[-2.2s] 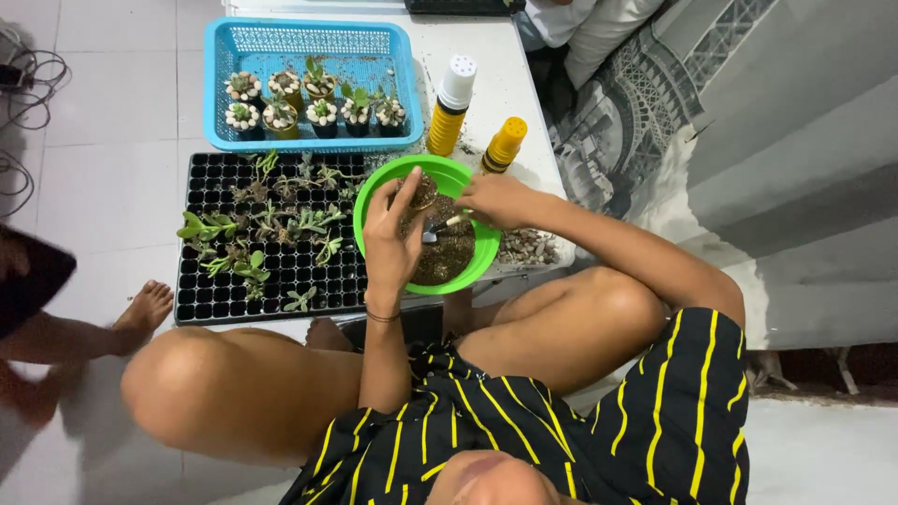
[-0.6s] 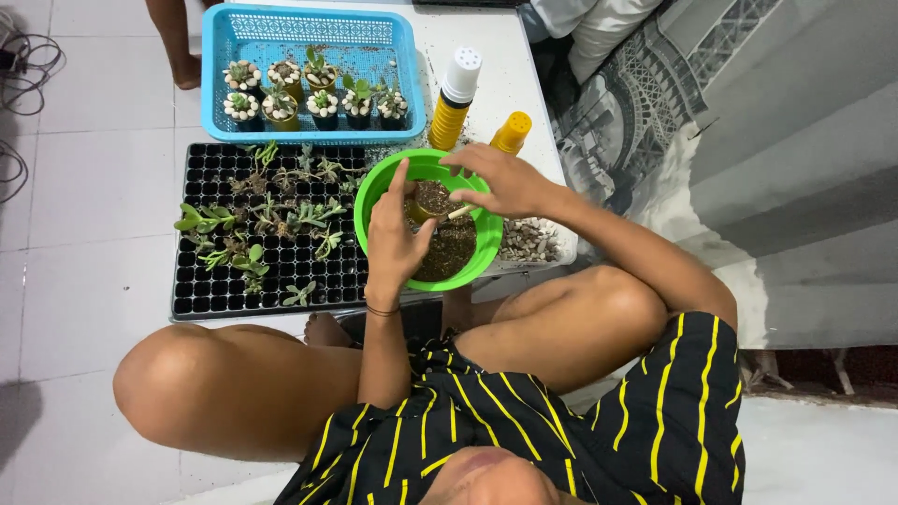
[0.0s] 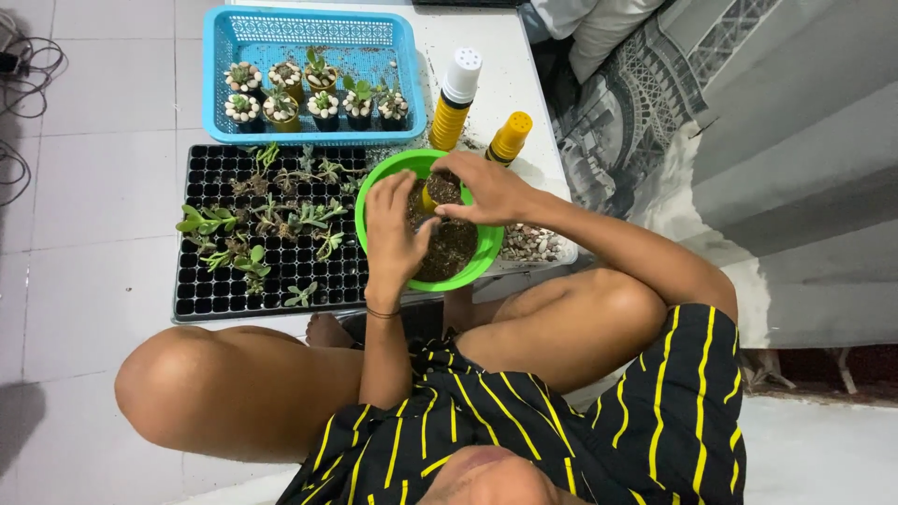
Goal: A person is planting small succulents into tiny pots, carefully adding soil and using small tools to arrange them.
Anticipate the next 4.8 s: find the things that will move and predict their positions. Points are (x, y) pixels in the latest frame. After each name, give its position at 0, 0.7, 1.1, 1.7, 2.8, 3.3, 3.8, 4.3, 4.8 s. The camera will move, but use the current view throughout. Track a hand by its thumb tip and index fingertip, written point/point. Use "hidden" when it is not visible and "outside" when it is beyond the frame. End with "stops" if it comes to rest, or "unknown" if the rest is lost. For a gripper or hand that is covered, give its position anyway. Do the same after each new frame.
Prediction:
small yellow pot filled with soil: (441, 191) (438, 198) (420, 197) stops
mini shovel with wooden handle: hidden hidden (463, 212) (474, 190) (488, 150) (488, 154) (481, 162) (485, 163) (490, 157)
left hand: (438, 221)/(416, 172) (439, 221)/(417, 168) (435, 216)/(399, 167) stops
right hand: (441, 209)/(433, 168) (441, 217)/(427, 164) (491, 195)/(493, 170) (497, 178)/(497, 171) (494, 147)/(487, 147) (494, 151)/(486, 151) (485, 160)/(477, 159) (488, 161)/(478, 162) (493, 156)/(484, 154)

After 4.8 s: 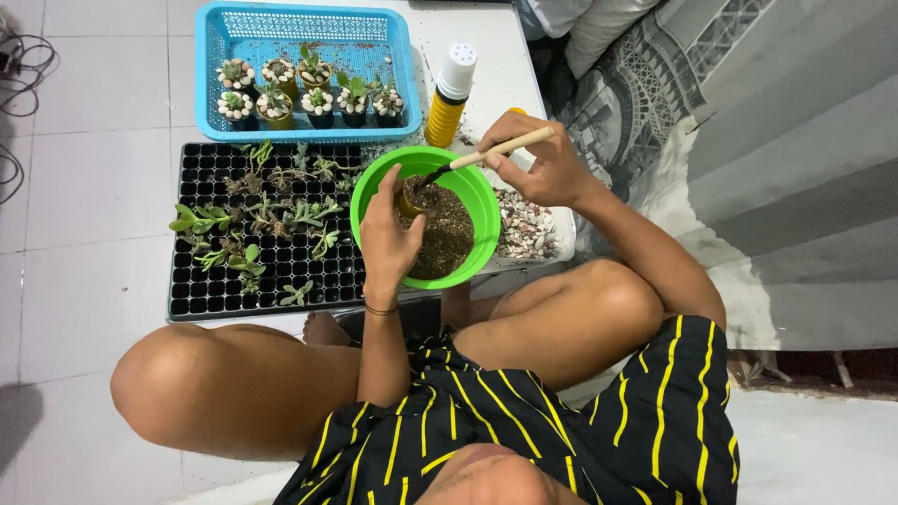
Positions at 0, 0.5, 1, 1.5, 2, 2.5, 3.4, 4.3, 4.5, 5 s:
mini shovel with wooden handle: (485, 154) (483, 157) (476, 166) (486, 163) (499, 146) (456, 196) (461, 204) (466, 202) stops
left hand: (420, 220)/(396, 167) (421, 219)/(397, 167) (421, 219)/(397, 166) (421, 220)/(396, 166) (420, 212)/(416, 175) (420, 213)/(419, 189) (426, 216)/(424, 190) stops
right hand: (488, 153)/(480, 152) (487, 156)/(479, 154) (478, 164)/(471, 162) (486, 162)/(479, 161) (497, 146)/(495, 142) (475, 166)/(473, 163) (486, 174)/(492, 162) (490, 177)/(499, 162) (495, 165)/(507, 143) (503, 158)/(517, 131)

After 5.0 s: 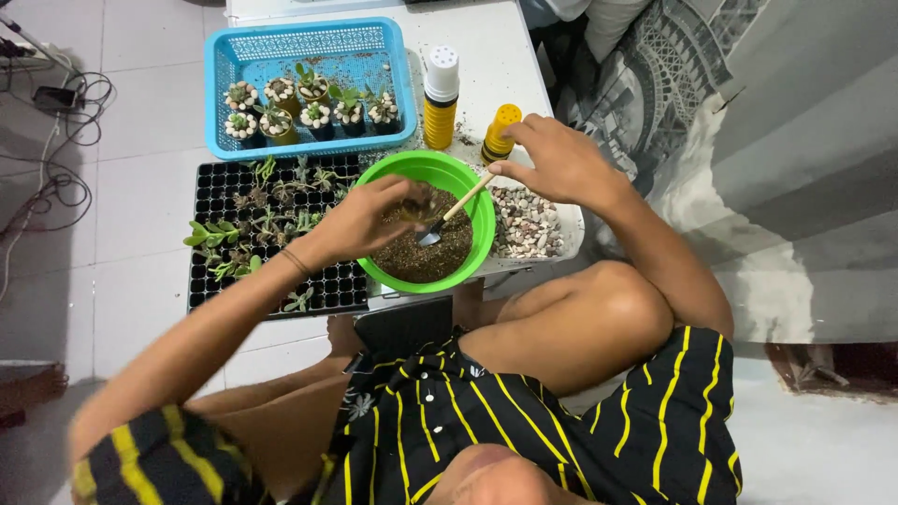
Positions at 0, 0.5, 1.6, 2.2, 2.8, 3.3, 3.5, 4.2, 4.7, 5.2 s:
small yellow pot filled with soil: (414, 201) (407, 215) (408, 212) (406, 212) (412, 217) (433, 204) (433, 206) (420, 207) (421, 202) (405, 201)
mini shovel with wooden handle: (462, 203) (445, 230) (451, 222) stops
left hand: (413, 221)/(421, 203) (401, 227)/(408, 212) (415, 235)/(409, 193) (416, 227)/(421, 194) (430, 228)/(435, 198) (434, 229)/(436, 191) (432, 230)/(435, 189) (416, 225)/(419, 195) (413, 227)/(417, 201) (404, 224)/(405, 194)
right hand: (493, 165)/(508, 137) (437, 215)/(418, 171) (434, 233)/(401, 179) (465, 207)/(446, 155) (430, 212)/(398, 197) (392, 419)/(346, 422) (404, 361)/(360, 346) (440, 240)/(402, 185) (444, 223)/(408, 158) (462, 209)/(438, 160)

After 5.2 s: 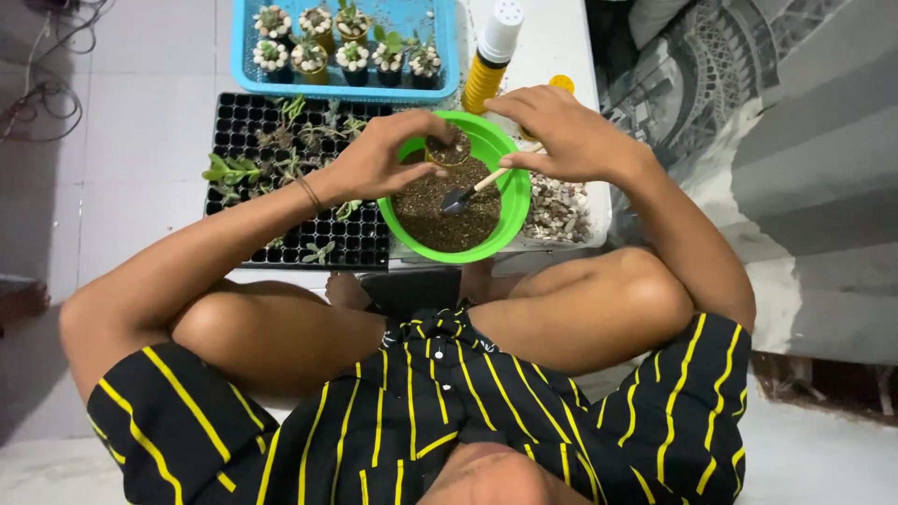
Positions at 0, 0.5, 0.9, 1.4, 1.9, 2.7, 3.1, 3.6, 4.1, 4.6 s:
small yellow pot filled with soil: (448, 149) (442, 142) (441, 132) (422, 111) (424, 111) (430, 112) (425, 103) (421, 94) (459, 123) (475, 142)
left hand: (443, 174)/(448, 140) (436, 169)/(451, 125) (432, 154)/(442, 106) (427, 142)/(426, 86) (429, 140)/(427, 85) (435, 141)/(434, 85) (434, 134)/(431, 76) (430, 130)/(420, 57) (453, 147)/(463, 116) (470, 167)/(474, 141)
right hand: (507, 165)/(490, 107) (458, 215)/(428, 187) (368, 221)/(354, 208) (377, 165)/(370, 149) (331, 199)/(312, 187) (279, 233)/(280, 235) (272, 244)/(263, 235) (353, 224)/(338, 217) (521, 101)/(518, 68) (531, 110)/(519, 80)

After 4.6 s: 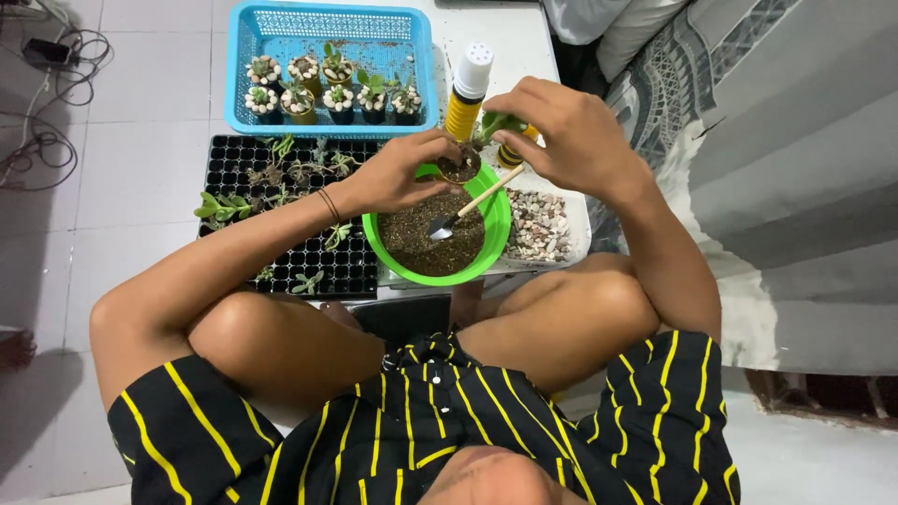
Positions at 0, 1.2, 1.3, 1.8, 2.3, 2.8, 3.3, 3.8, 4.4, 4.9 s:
small yellow pot filled with soil: (457, 164) (447, 157) (447, 157) (445, 160) (435, 160) (427, 160) (429, 171) stops
mini shovel with wooden handle: (478, 201) (478, 201) (478, 201) (478, 201) (478, 201) (471, 202) (513, 134) (495, 142) (499, 133) (497, 134)
succulent cutting with broad green leaves: (497, 126) (511, 138) (523, 148) (549, 186) (539, 212) stops
left hand: (454, 188)/(456, 163) (440, 176)/(448, 154) (434, 178)/(444, 156) (434, 178)/(444, 158) (424, 178)/(437, 126) (421, 174)/(429, 128) (425, 193)/(431, 147) stops
right hand: (505, 133)/(491, 107) (523, 135)/(515, 127) (533, 149)/(523, 143) (551, 184)/(550, 180) (546, 171)/(545, 166) (493, 190)/(490, 192) (518, 137)/(506, 127) (501, 147)/(485, 137) (492, 137)/(491, 131) (491, 138)/(487, 130)

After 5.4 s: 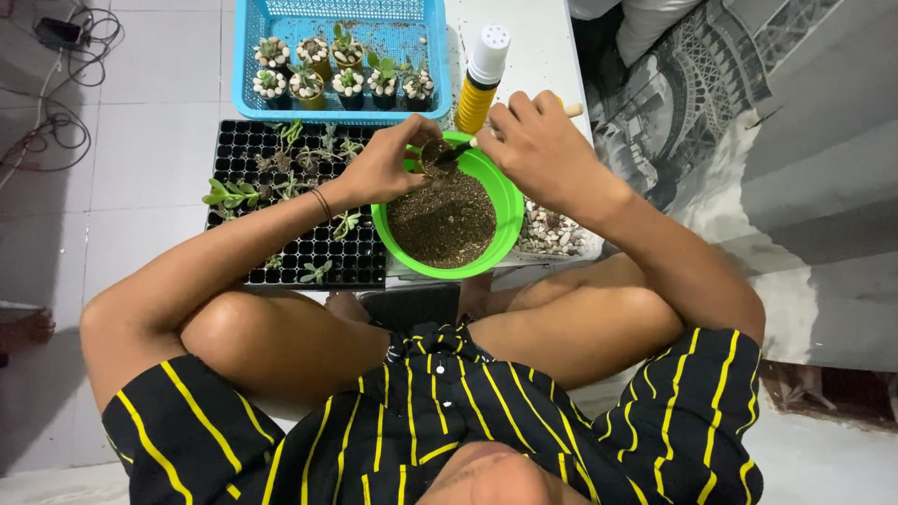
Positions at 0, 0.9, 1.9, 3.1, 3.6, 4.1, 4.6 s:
mini shovel with wooden handle: (505, 133) (504, 132) (473, 184) (484, 178) stops
succulent cutting with broad green leaves: (554, 204) (554, 204) (554, 204) (554, 204) (556, 207) (570, 212) (591, 149)
left hand: (429, 182)/(436, 139) (435, 173)/(439, 128) (441, 186)/(441, 163) (419, 195)/(424, 173) (421, 193)/(427, 171) stops
right hand: (503, 139)/(500, 130) (499, 128)/(494, 132) (490, 173)/(484, 172) (560, 149)/(560, 147) (548, 190)/(578, 200) (576, 199)/(566, 200) (600, 150)/(590, 133)

